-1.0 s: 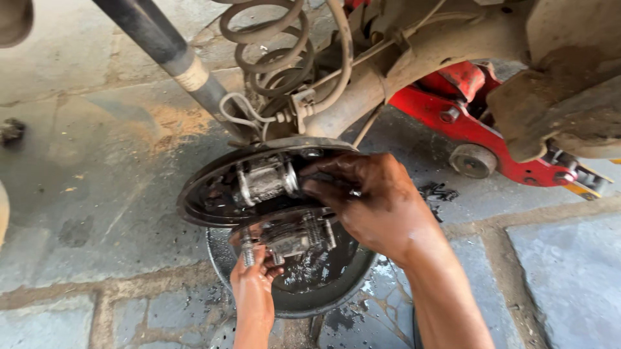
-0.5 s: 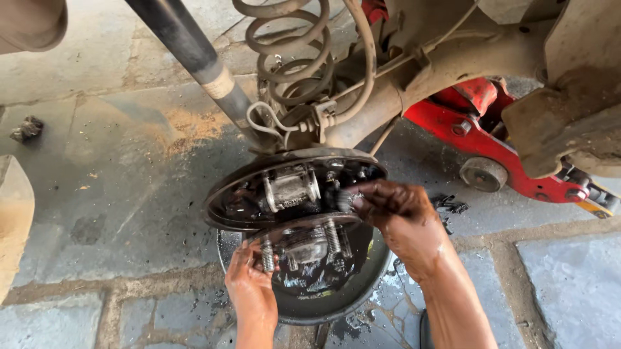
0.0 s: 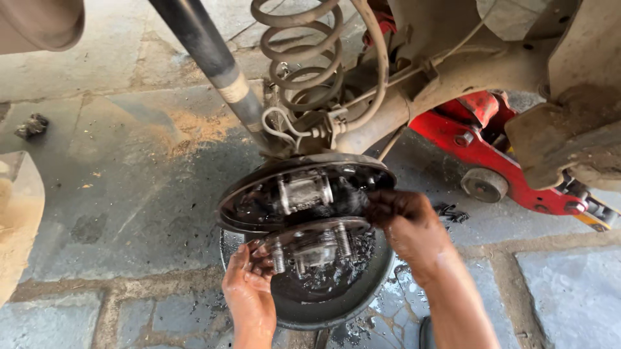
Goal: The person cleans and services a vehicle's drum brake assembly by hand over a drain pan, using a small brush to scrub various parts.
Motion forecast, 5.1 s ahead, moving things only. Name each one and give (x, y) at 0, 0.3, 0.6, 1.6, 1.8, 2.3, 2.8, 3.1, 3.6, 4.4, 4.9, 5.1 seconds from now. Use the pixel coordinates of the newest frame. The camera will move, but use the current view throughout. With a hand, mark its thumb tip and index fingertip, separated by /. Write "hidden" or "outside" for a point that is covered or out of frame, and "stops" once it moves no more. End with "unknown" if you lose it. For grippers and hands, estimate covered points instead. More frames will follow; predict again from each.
dark greasy cleaning rag: (354, 202) (380, 222) (352, 255) (341, 262) (339, 258) (354, 255) (391, 244) (397, 194) (377, 198) (373, 190) (368, 197) (370, 200)
metal wheel hub with studs: (312, 247) (315, 233) stops
left hand: (241, 249)/(252, 248) (305, 259)/(307, 248) (308, 251)/(320, 248) (315, 256)/(315, 262) (320, 255)/(318, 252) (303, 257)/(303, 254) (300, 252)/(299, 249) (247, 229)/(258, 231) (289, 201)/(292, 182) (298, 199)/(305, 188) (277, 221)/(301, 210) (283, 217)/(303, 206)
right hand: (376, 207)/(370, 190) (398, 227)/(380, 213) (373, 243)/(359, 241) (352, 255)/(352, 254) (345, 249)/(342, 240) (348, 254)/(355, 254) (379, 241)/(377, 242) (403, 200)/(415, 186) (384, 196)/(373, 172) (359, 189)/(365, 172) (357, 189)/(347, 170) (353, 189)/(343, 176)

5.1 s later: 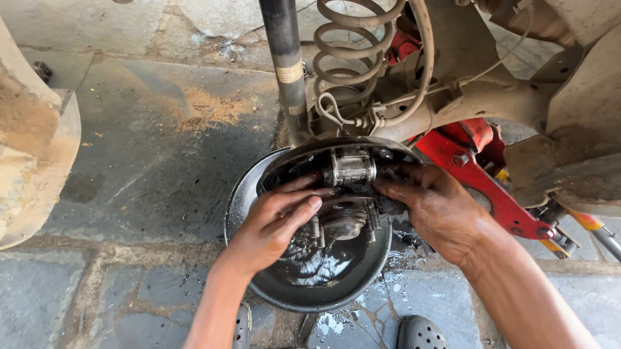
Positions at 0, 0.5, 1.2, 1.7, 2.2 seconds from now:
dark greasy cleaning rag: (391, 201) (386, 200) (361, 192) (352, 196) (336, 195)
left hand: (317, 203)/(330, 198) (317, 197)/(328, 197) (290, 209)/(284, 194) (288, 203)/(310, 190) (276, 211)/(280, 206)
right hand: (379, 188)/(368, 177) (384, 188)/(370, 172) (393, 201)/(387, 183) (394, 198)/(386, 186) (391, 202)/(390, 192)

